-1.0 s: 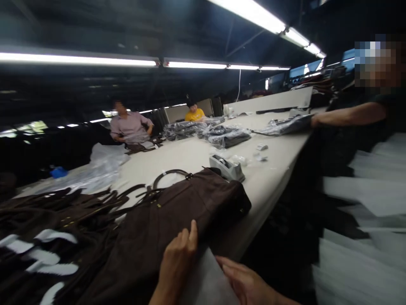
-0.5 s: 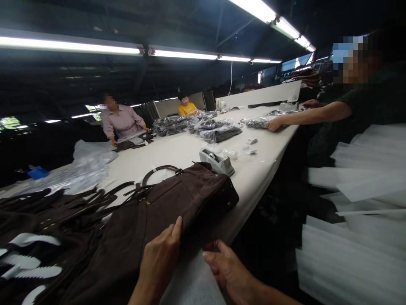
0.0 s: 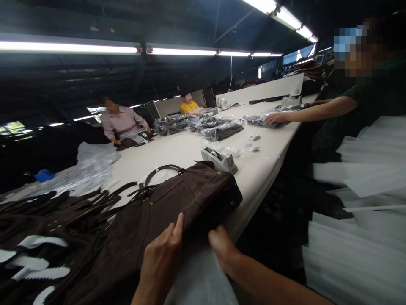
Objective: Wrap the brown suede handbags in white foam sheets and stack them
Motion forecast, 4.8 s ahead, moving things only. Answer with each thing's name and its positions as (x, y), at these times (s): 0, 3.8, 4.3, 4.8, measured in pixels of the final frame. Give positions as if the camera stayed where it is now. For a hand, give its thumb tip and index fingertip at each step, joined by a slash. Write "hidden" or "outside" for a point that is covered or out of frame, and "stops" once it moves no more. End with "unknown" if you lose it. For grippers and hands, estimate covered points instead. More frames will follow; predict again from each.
brown suede handbag: (171, 212) (156, 191) stops

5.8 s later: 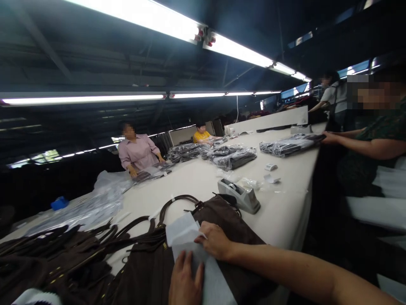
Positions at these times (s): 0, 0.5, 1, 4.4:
white foam sheet: (193, 254) (190, 262) (188, 253) (198, 263)
left hand: (196, 263)/(187, 252) (179, 262)/(177, 272) unknown
right hand: (196, 241)/(200, 243) (198, 225)/(199, 230) (202, 251)/(200, 253) (238, 220)/(243, 229)

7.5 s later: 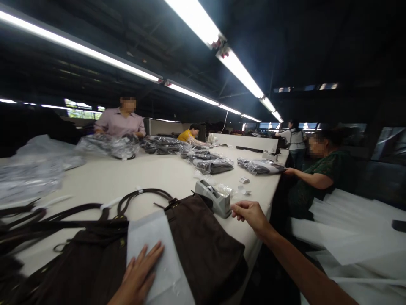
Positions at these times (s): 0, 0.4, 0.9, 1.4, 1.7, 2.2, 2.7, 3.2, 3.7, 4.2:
white foam sheet: (157, 258) (159, 287) (158, 284) (157, 285) (156, 288) (156, 288) (156, 287) (158, 292) (156, 293) (156, 288)
clear tape piece: (231, 208) (152, 283) (162, 263) (159, 265) (159, 265) (158, 266) (160, 267) (165, 274) (161, 281) (159, 282)
left hand: (147, 271)/(163, 248) (151, 277)/(160, 248) (164, 280)/(166, 250) (162, 271)/(167, 264) (163, 270)/(164, 270) (166, 268)/(163, 272) (154, 260)/(152, 265) (156, 270)/(161, 268) (155, 279)/(162, 280) (152, 281)/(159, 280)
right hand: (230, 209)/(231, 215) (142, 280)/(153, 291) (155, 255)/(159, 257) (153, 265)/(155, 265) (155, 265)/(155, 266) (155, 268)/(153, 269) (160, 267)/(157, 267) (150, 293)/(169, 270) outside/(158, 294) outside

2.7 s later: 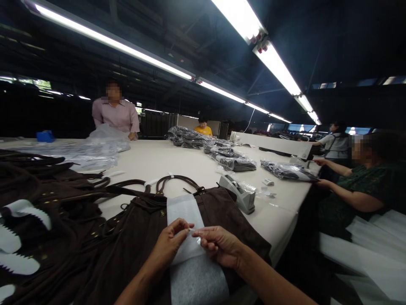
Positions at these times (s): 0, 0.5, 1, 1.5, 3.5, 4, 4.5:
white foam sheet: (192, 250) (192, 255) (190, 255) (190, 251) hidden hidden (190, 233)
clear tape piece: (195, 236) (197, 242) (194, 248) (192, 248) hidden hidden hidden
clear tape piece: hidden hidden hidden hidden (250, 186) (252, 185) (261, 209)
left hand: (191, 229)/(188, 233) (190, 238)/(193, 238) (188, 245)/(193, 248) (185, 246)/(191, 247) unknown
right hand: (197, 235)/(193, 235) (189, 252)/(201, 241) (185, 268)/(193, 256) (193, 277)/(196, 282) (252, 184)/(251, 188) (252, 186)/(253, 190) (261, 209)/(263, 217)

